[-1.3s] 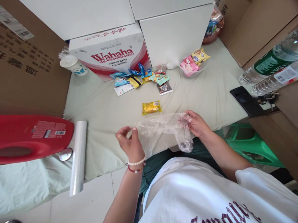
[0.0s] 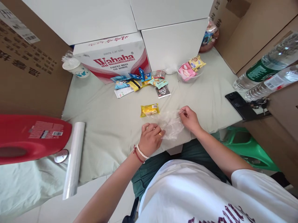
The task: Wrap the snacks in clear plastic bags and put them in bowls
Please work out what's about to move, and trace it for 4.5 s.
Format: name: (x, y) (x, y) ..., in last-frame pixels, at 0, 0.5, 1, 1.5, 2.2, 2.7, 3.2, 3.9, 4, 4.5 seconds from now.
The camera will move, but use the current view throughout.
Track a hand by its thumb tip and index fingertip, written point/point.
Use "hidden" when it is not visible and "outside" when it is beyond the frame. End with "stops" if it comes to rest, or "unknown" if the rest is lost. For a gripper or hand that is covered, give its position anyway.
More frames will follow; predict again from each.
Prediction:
clear plastic wrap sheet: (169, 126) (166, 129) (168, 128) (168, 129) (172, 126) (167, 126) (164, 132) (162, 132) (164, 133) (165, 131)
yellow and black snack packet: (135, 85) (135, 85) (135, 85) (135, 85) (135, 85) (135, 85) (135, 85) (150, 96) (161, 95) (152, 67)
left hand: (161, 135)/(166, 134) (154, 138)/(154, 145) (150, 141)/(155, 133) (149, 141)/(149, 133) (149, 151)/(151, 143) (145, 136)/(141, 127) (150, 140)/(152, 132) (145, 144)/(145, 133) stops
right hand: (179, 113)/(180, 113) (176, 113)/(179, 114) (182, 121)/(176, 113) (192, 135)/(184, 137) (158, 141)/(149, 138) (163, 146)/(154, 144) (152, 96)/(148, 98) (153, 100)/(152, 94) (164, 99)/(161, 92) (152, 68)/(153, 65)

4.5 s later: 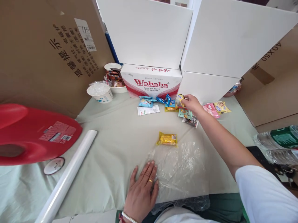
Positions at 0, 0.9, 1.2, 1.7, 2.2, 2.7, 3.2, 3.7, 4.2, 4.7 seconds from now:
clear plastic wrap sheet: (181, 172) (178, 177) (176, 173) (178, 174) (173, 173) (179, 171) (178, 171) (179, 166) (174, 168) (176, 164)
yellow and black snack packet: (182, 100) (173, 97) (160, 99) (184, 110) (157, 101) (164, 117) (172, 120) (171, 173) (174, 171) (174, 171)
blue snack packet: (168, 100) (168, 100) (168, 100) (168, 100) (166, 111) (164, 123) (168, 122) (168, 175) (172, 181) (172, 181)
left hand: (155, 181)/(158, 166) (156, 182)/(157, 167) (154, 181)/(156, 165) (156, 182)/(157, 165) (155, 181)/(157, 163) (155, 181)/(157, 164) (157, 181)/(156, 163) (159, 183)/(154, 163) (146, 205)/(159, 189) (154, 169)/(152, 172)
right hand: (181, 100)/(182, 98) (167, 96)/(172, 98) (158, 106)/(164, 100) (178, 112)/(183, 111) (157, 105)/(161, 101) (164, 125)/(165, 116) (174, 128)/(173, 119) (178, 175)/(172, 166) (200, 210)/(188, 201) (199, 166)/(195, 164)

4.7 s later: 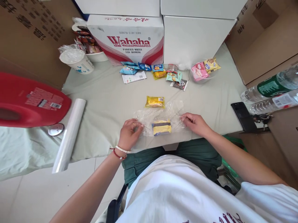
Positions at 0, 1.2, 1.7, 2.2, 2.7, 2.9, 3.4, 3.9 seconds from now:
clear plastic wrap sheet: (162, 121) (145, 123) (149, 128) (160, 128) (164, 126) (165, 126) (153, 131) (159, 125)
yellow and black snack packet: (162, 128) (156, 123) (156, 128) (160, 125) (158, 126) (158, 126) (153, 130) (159, 126)
blue snack packet: (157, 132) hidden (163, 123) (163, 122) hidden hidden hidden (152, 122)
left hand: (142, 125)/(142, 128) (157, 135)/(164, 128) unknown
right hand: (183, 119)/(180, 120) (163, 128)/(157, 126) (162, 137)/(154, 134) (164, 136)/(155, 136) (174, 127)/(175, 124) (171, 121)/(171, 123) (155, 126)/(151, 126) (164, 132)/(164, 122)

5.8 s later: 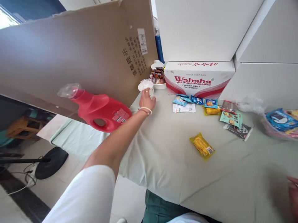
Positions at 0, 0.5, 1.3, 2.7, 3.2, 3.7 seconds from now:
white paper bowl with teal print: (146, 89) (162, 105) (186, 175) (202, 188) (219, 195) (222, 190)
crumpled clear plastic wrap: (145, 84) (161, 101) (181, 170) (256, 105) stops
left hand: (154, 99)/(150, 91) (159, 113)/(159, 111) (173, 184)/(178, 174) (183, 191)/(195, 201) (200, 198)/(209, 196) (200, 187)/(213, 187)

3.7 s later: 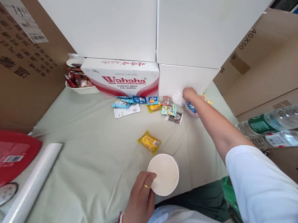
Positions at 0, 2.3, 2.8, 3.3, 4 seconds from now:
white square plastic bowl: (82, 88) (78, 87) (83, 110) (139, 112) (183, 172)
bunch of assorted snack packets: (78, 78) (74, 78) (82, 103) (135, 91) (140, 110)
left hand: (148, 184)/(158, 177) (92, 96)/(90, 86) (91, 123)/(92, 122) (126, 118)/(122, 122) (159, 167)/(165, 160)

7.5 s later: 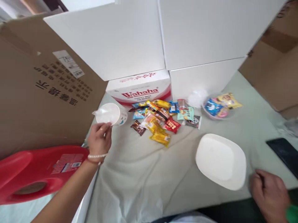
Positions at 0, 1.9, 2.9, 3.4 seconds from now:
white paper bowl with teal print: (111, 115) (161, 188) (286, 146) hidden
small crumpled clear plastic piece: (102, 113) hidden (200, 92) (200, 92)
left hand: (111, 127)/(111, 124) (162, 193)/(168, 190) (170, 194)/(173, 185) unknown

